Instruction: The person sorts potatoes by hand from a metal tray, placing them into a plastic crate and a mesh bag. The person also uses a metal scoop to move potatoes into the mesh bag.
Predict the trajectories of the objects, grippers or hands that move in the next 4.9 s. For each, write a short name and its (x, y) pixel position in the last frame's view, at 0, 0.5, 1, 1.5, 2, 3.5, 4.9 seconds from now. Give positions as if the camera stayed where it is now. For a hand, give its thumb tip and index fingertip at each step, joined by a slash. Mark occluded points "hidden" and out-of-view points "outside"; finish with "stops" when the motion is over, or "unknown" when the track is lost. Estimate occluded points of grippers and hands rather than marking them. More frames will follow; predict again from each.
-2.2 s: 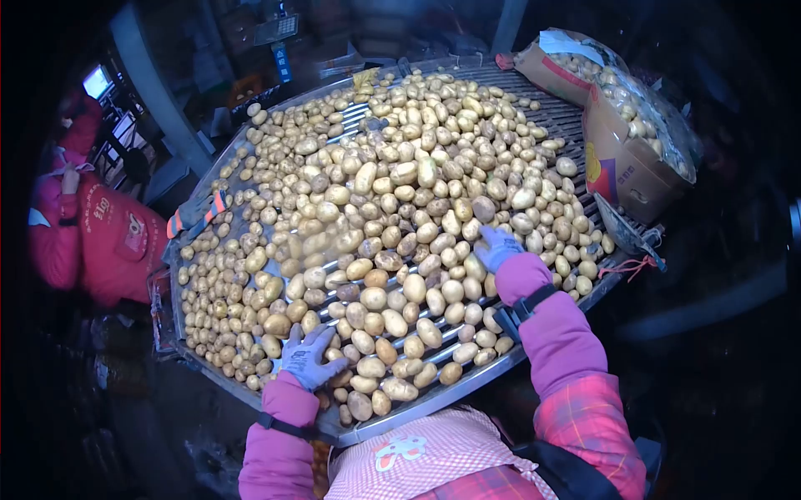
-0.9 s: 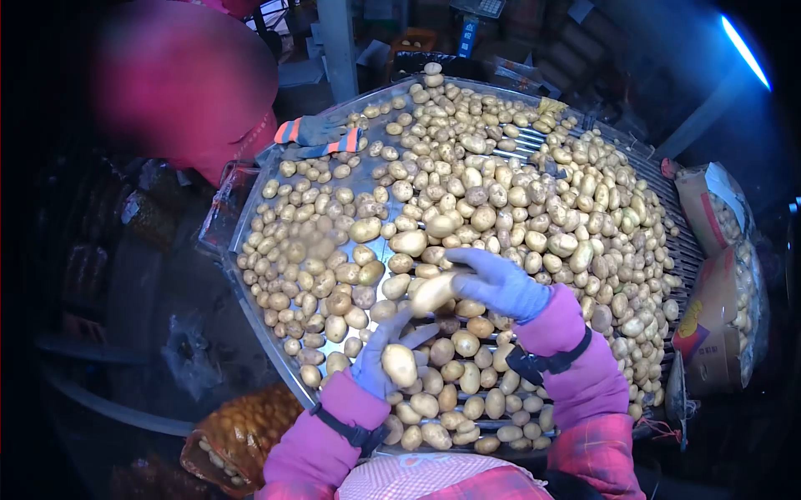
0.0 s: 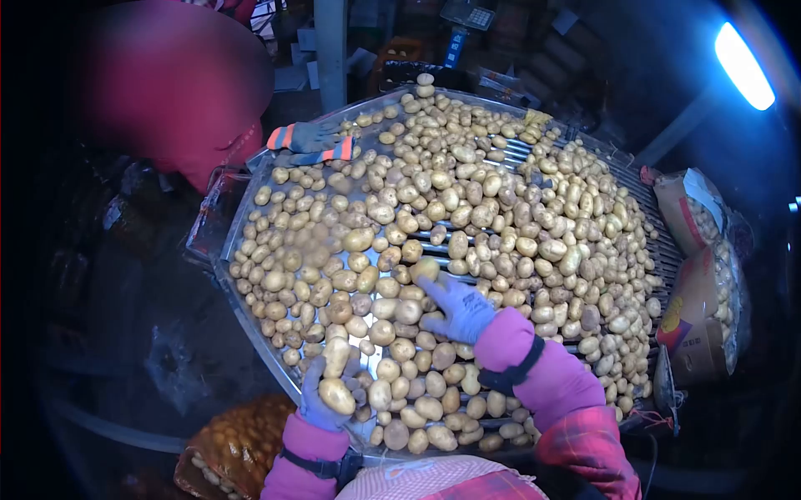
oval pale potato: (335, 395) (343, 411) (389, 409) (404, 411) (403, 409) (404, 425) (427, 424)
long pale potato: (335, 357) (342, 374) (394, 367) (412, 371) (409, 369) (414, 387) (455, 394)
green-tinged potato: hidden hidden hidden (531, 299) (531, 299) (517, 343) hidden
left hand: (312, 358)/(346, 347) (320, 372)/(348, 361) (366, 367)/(402, 368) (390, 370)/(416, 369) (388, 368)/(417, 364) (393, 383)/(424, 382) (438, 386)/(463, 390)
right hand: (428, 319)/(422, 277) (555, 233)/(570, 227) (481, 338)/(489, 295) (549, 294)/(565, 270) (546, 344)/(541, 327) (529, 342)/(508, 330) outside

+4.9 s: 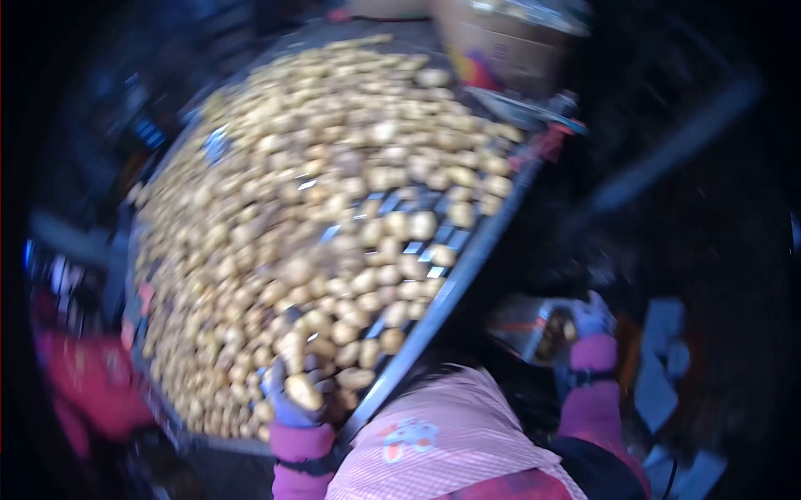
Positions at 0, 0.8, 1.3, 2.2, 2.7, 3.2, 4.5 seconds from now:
oval pale potato: (303, 391) (306, 473) (299, 418) (310, 412) (332, 358) (329, 370) (306, 423)
long pale potato: (293, 351) (279, 446) (284, 378) (287, 380) (316, 317) (308, 332) (278, 390)
small tan potato: hidden (233, 322) (578, 290) hidden hidden hidden hidden
left hand: (273, 361)/(296, 342) (272, 458)/(284, 439) (270, 391)/(290, 373) (275, 393)/(295, 374) (299, 329)/(329, 315) (289, 345)/(313, 325) (263, 405)/(276, 373)
right hand: (578, 294)/(588, 282) (239, 327)/(227, 310) (573, 283)/(576, 272) (372, 144)/(387, 114) (398, 188)/(395, 165) (381, 133)/(389, 113) (321, 333)/(317, 317)

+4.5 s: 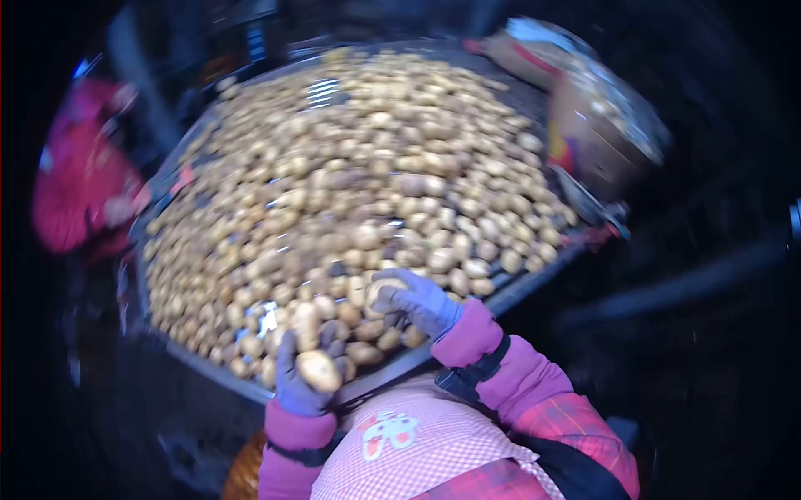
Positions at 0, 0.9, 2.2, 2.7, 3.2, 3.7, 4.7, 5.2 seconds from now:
oval pale potato: (318, 370) (352, 337) (339, 356) (280, 473) hidden hidden hidden hidden
long pale potato: (307, 326) (345, 294) (310, 321) (248, 454) hidden hidden hidden hidden
plump beige potato: hidden hidden (340, 316) (245, 399) (260, 371) (239, 409) (295, 420) (298, 429)
left hand: (283, 333)/(313, 311) (323, 298)/(354, 287) (288, 335)/(317, 301) (242, 466)/(244, 441) outside (205, 454)/(206, 427) (280, 430)/(279, 415) (280, 440)/(294, 421)
right hand: (388, 293)/(381, 280) (493, 234)/(476, 219) (349, 288)/(327, 290) (244, 405)/(236, 390) (256, 375)/(255, 359) (235, 408)/(221, 380) (333, 256)/(313, 230) (332, 254)/(313, 230)

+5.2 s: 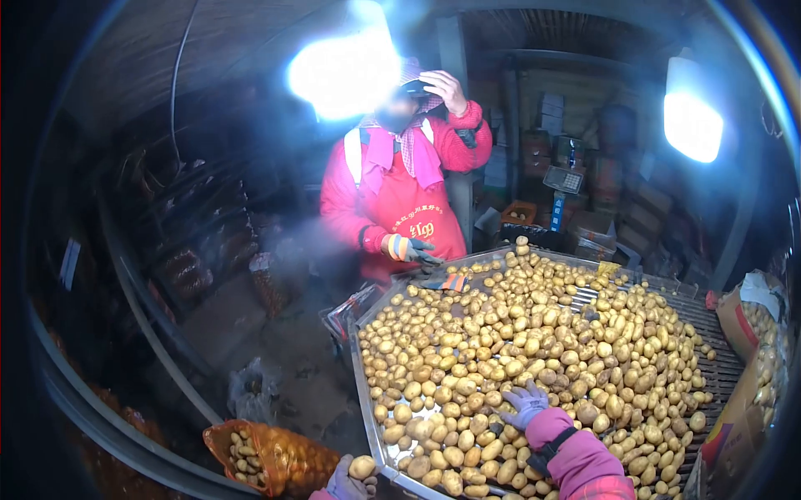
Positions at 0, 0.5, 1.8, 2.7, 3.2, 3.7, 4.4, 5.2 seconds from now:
plump beige potato: (362, 467) (325, 483) hidden hidden hidden hidden hidden hidden
large round potato: (697, 421) (697, 421) hidden hidden (699, 408) (516, 424) (505, 453) (510, 457)
left hand: (345, 458)/(366, 463) (312, 478)/(318, 476) outside (471, 452)/(472, 440) (522, 420)/(531, 418) (502, 410)/(521, 415) (491, 424)/(510, 430) (520, 436)/(526, 432)
right hand: (501, 416)/(505, 393) (501, 415)/(506, 393) (506, 408)/(514, 390) (688, 410)/(704, 403) (692, 408)/(710, 398) (628, 370)/(648, 353) (575, 378)/(578, 360) (611, 321)/(613, 309)

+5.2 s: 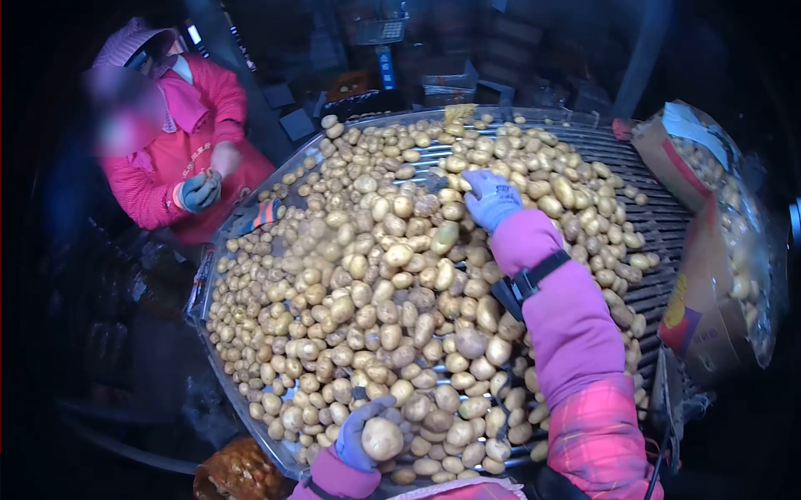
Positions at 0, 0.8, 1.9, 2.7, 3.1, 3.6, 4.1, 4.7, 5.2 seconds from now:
large round potato: (382, 439) (392, 413) (382, 418) (380, 447) (400, 454) (414, 458) (408, 456) stops
long yellow potato: hidden (402, 375) (365, 385) (368, 415) (393, 414) (407, 421) (398, 420) stops
oblong tan potato: hidden hidden (403, 395) (405, 425) (431, 432) (440, 430) (431, 431) stops
large oblong brownish potato: hidden hidden hidden hidden (535, 272) (454, 392) (440, 403) (434, 406) (434, 407)
left hand: (377, 417)/(388, 401) (383, 373)/(409, 364) (338, 378)/(378, 364) (335, 410)/(387, 396) (369, 405)/(411, 401) (373, 414)/(426, 405) (391, 400)/(440, 405) (384, 408)/(426, 403) (394, 410)/(434, 411)
right hand: (467, 195)/(465, 175) (456, 205)/(466, 180) (515, 226)/(505, 205) (526, 217)/(519, 203) (545, 261)/(524, 258) (463, 420)/(448, 374) (565, 255)/(576, 229) (568, 308)/(571, 283) (548, 235)/(550, 234)

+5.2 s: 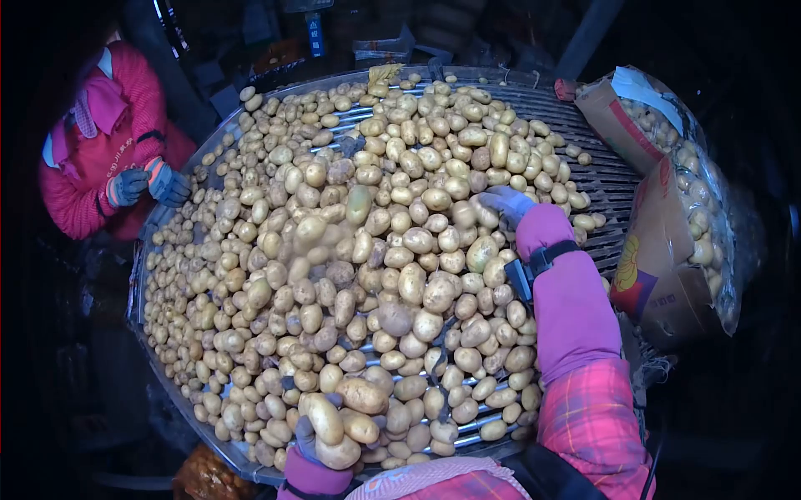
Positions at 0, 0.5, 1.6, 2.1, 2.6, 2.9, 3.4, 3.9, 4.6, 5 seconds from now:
large round potato: (337, 450) (333, 451) (304, 482) (302, 499) outside outside outside outside stops
long yellow potato: (324, 419) (322, 420) (289, 463) (286, 489) outside outside hidden hidden hidden hidden
oblong tan potato: (358, 425) (360, 429) (324, 471) (321, 498) outside outside hidden hidden hidden hidden
large oblong brownish potato: (362, 395) (365, 397) (329, 445) (323, 474) outside outside hidden hidden hidden hidden
large elongated potato: hidden (567, 206) hidden (548, 404) (305, 462) (263, 478) (239, 498) (228, 485) outside outside
left hand: (318, 403)/(364, 399) (345, 396)/(353, 381) (297, 463)/(313, 428) (277, 485)/(319, 465) outside outside outside outside outside outside
right hand: (478, 195)/(481, 194) (573, 181)/(556, 184) (558, 382)/(567, 352) (534, 397)/(537, 366) (247, 481)/(245, 465) (217, 496)/(217, 488) (219, 492)/(222, 483) outside/(201, 493) (221, 454)/(205, 451) (217, 447)/(208, 446)

